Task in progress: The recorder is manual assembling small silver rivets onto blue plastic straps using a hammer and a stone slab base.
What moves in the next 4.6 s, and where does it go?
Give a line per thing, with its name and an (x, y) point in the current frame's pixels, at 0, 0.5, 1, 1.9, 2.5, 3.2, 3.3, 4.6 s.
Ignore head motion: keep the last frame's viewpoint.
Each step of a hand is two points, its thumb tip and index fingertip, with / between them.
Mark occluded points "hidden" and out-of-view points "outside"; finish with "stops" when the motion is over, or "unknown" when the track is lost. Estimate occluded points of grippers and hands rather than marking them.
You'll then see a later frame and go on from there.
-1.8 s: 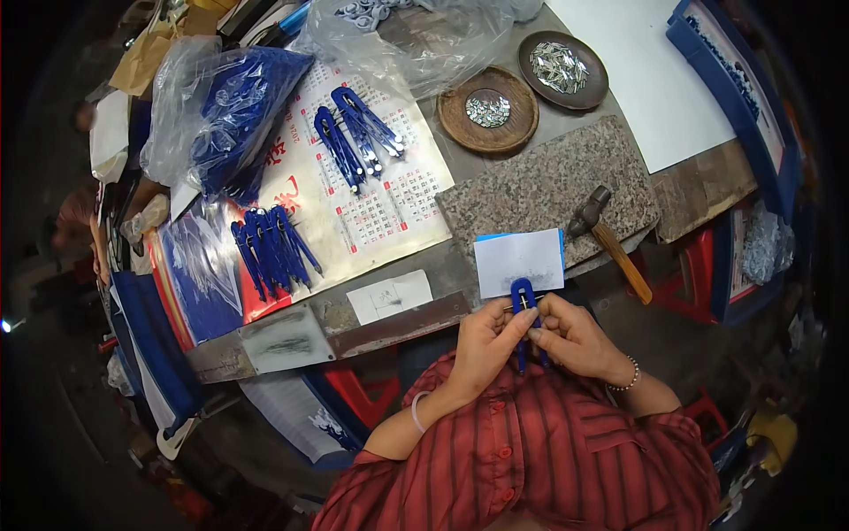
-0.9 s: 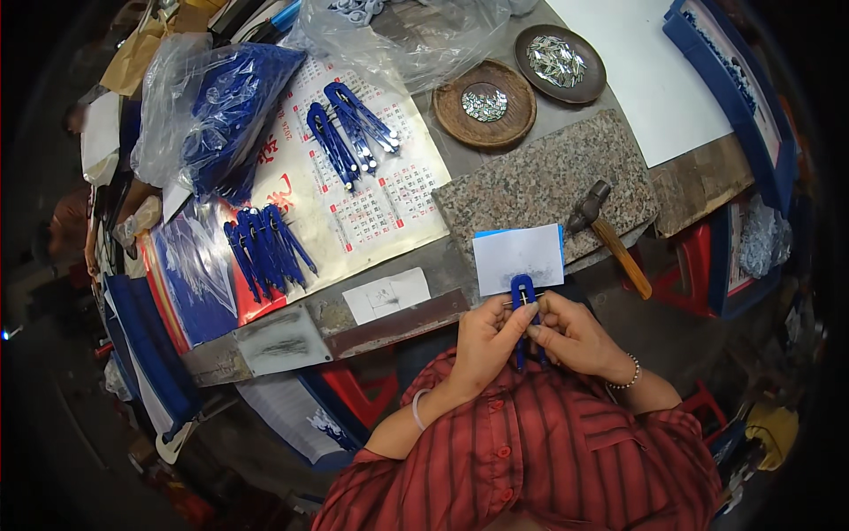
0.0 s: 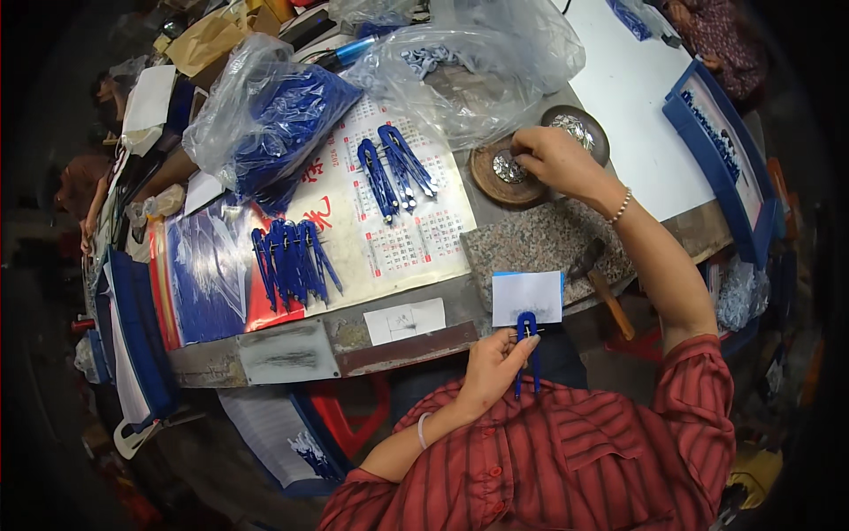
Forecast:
wooden-handled hammer: (601, 285) (601, 285) (601, 285) (601, 285) (601, 285) (601, 285) (601, 285) (593, 349)
right hand: (525, 156)/(522, 150) (516, 158)/(519, 148) (523, 152)/(527, 145) (540, 321)/(545, 312) (534, 322)/(535, 311) (540, 324)/(540, 309) (544, 324)/(543, 307) (588, 384)/(585, 346)

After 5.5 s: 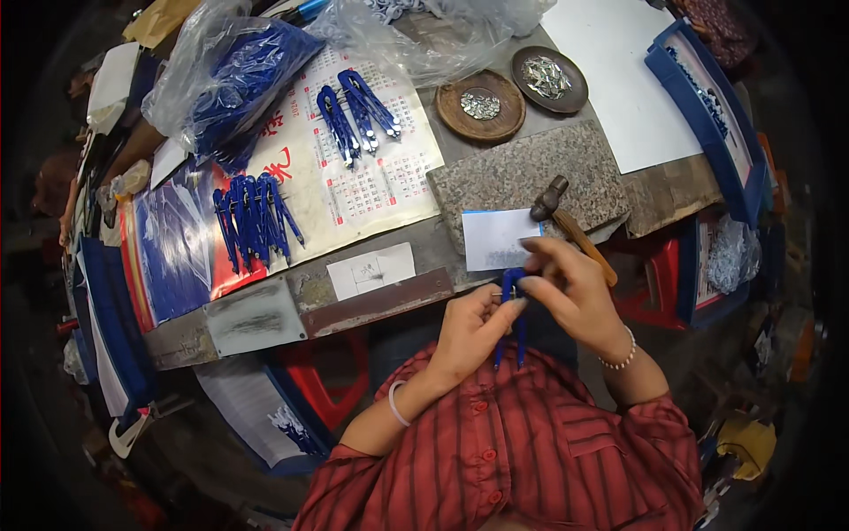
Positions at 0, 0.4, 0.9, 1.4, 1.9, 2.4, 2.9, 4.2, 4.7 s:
blue plastic compass-shaped strap: (512, 313) (469, 302) (455, 294) (454, 276) (443, 259) (227, 224) stops
blue plastic compass-shaped strap: (338, 125) (338, 125) (338, 125) (338, 125) (338, 125) (338, 125) (338, 125) (468, 285) (517, 308)
left hand: (520, 305)/(514, 310) (469, 297)/(471, 295) (449, 315)/(449, 299) (447, 296)/(447, 283) (434, 275)/(434, 267) (284, 249)/(285, 247) (262, 215)/(250, 232) (470, 299)/(462, 279) (514, 314)/(507, 303)
right hand: (536, 281)/(532, 251) (489, 326)/(486, 310) (467, 326)/(468, 322) (469, 304)/(466, 300) (454, 287)/(448, 282) (444, 310)/(436, 298) (426, 341)/(420, 324) (476, 315)/(477, 291) (520, 329)/(517, 320)

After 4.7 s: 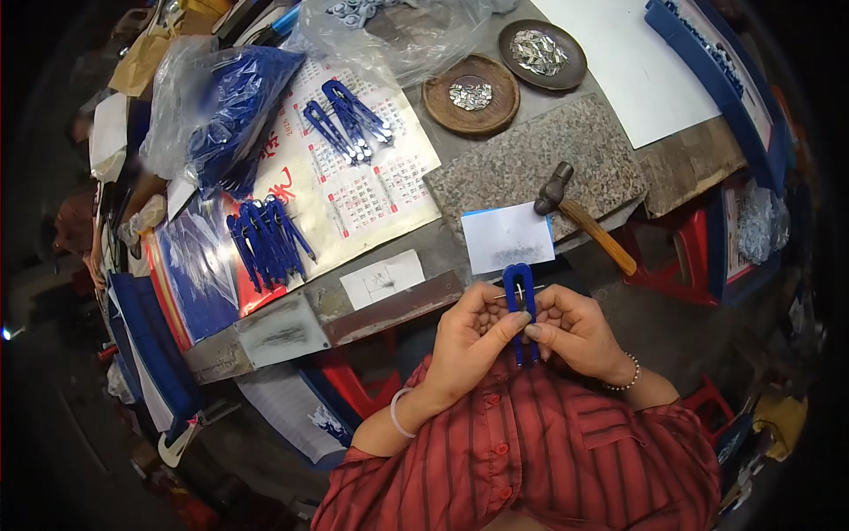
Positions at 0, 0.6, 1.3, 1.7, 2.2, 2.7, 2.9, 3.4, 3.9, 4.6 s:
left hand: (522, 315)/(515, 303) (527, 307)/(526, 291) (528, 290)/(532, 287) (528, 292)/(529, 287) (527, 292)/(526, 291) (530, 288)/(525, 298) stops
right hand: (530, 329)/(528, 318) (536, 316)/(534, 311) (536, 310)/(536, 307) (536, 308)/(542, 304) (535, 311)/(542, 309) (582, 222)/(580, 203) (530, 113)/(528, 100) (481, 82)/(485, 75) (519, 105)/(527, 102) (555, 216)/(558, 224)

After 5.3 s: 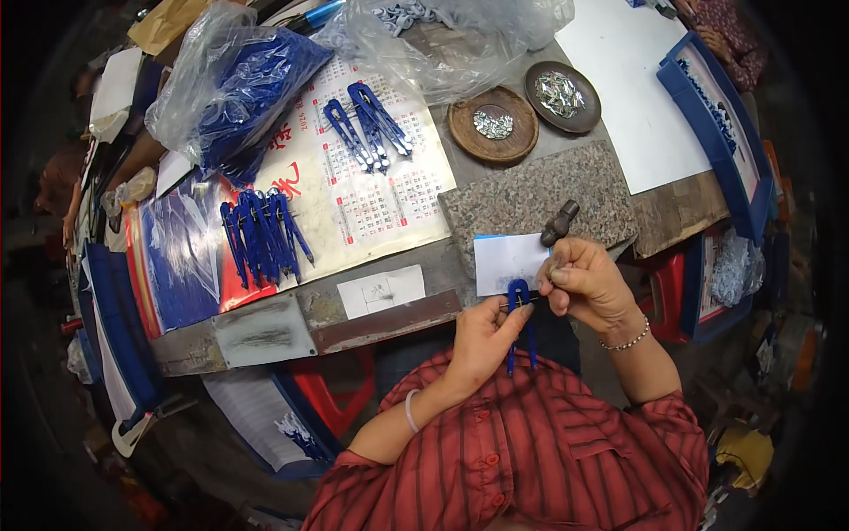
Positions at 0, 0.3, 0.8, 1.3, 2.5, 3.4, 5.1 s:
right hand: (553, 268)/(556, 266) (555, 270)/(551, 268) (551, 272)/(548, 270) (540, 281)/(546, 276) unknown

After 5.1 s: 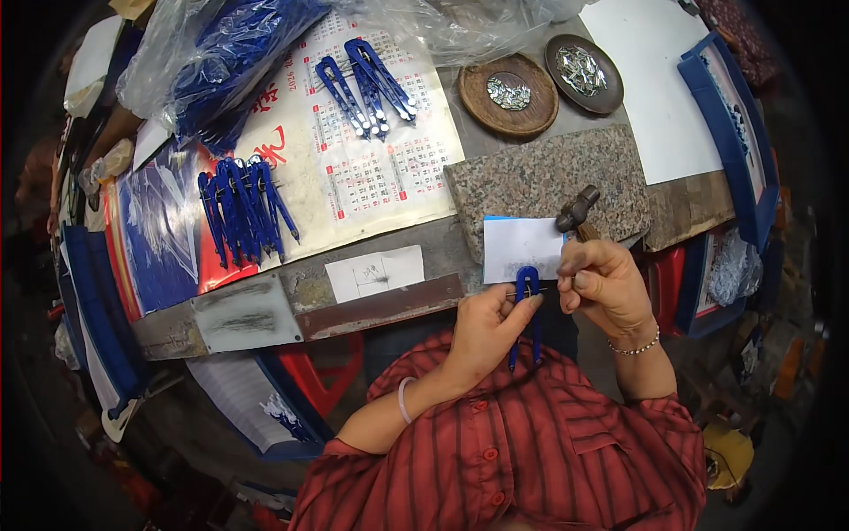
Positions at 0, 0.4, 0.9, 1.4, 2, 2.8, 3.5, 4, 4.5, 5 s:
blue plastic compass-shaped strap: (527, 313) (527, 313) (524, 314) (525, 314) (524, 313) (525, 310) (524, 312) (522, 314) (517, 345) (474, 330)
wooden-handled hammer: (588, 235) (588, 235) (588, 235) (588, 235) (588, 235) (585, 309) (565, 300) (602, 230) stops
left hand: (533, 299)/(516, 316) (532, 299)/(518, 313) (532, 301)/(518, 316) (533, 301)/(521, 315) (532, 300)/(527, 310) (535, 293)/(518, 313) (531, 290)/(518, 308) (529, 297)/(514, 314) (526, 332)/(515, 338) (480, 320)/(480, 300)
right hand: (578, 278)/(564, 255) (556, 279)/(564, 276) (531, 281)/(537, 268) (533, 278)/(537, 264) (539, 281)/(541, 262) (592, 334)/(598, 295) (571, 329)/(570, 286) (613, 264)/(620, 229) (530, 306)/(518, 284) (495, 352)/(495, 337)

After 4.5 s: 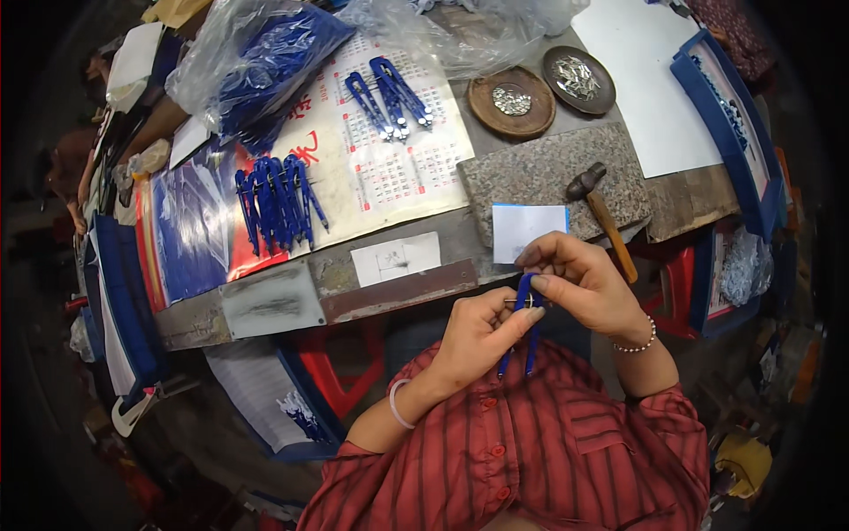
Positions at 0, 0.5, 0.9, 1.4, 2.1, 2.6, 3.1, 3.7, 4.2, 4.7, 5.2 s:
blue plastic compass-shaped strap: (524, 320) (483, 302) (468, 276) (469, 254) (380, 264) (212, 224) (218, 218) stops
blue plastic compass-shaped strap: (369, 106) (369, 106) (369, 106) (369, 106) (369, 106) (369, 106) (369, 106) (369, 106) (369, 106) (369, 111) (446, 250)
left hand: (533, 314)/(524, 321) (488, 298)/(489, 281) (467, 298)/(466, 286) (460, 273)/(460, 267) (378, 271)/(372, 255) (226, 224)/(225, 223) (222, 229)/(211, 226) (258, 227)/(240, 204) (335, 183)/(327, 152) (364, 99)/(332, 84) (447, 247)/(444, 221)
right hand: (534, 283)/(523, 264) (504, 329)/(504, 316) (484, 310)/(485, 300) (480, 292)/(479, 284) (432, 303)/(423, 283) (669, 520)/(656, 508) (656, 513)/(649, 496) (687, 508)/(665, 487) (722, 457)/(706, 445) (561, 299)/(550, 280) (494, 301)/(490, 268)

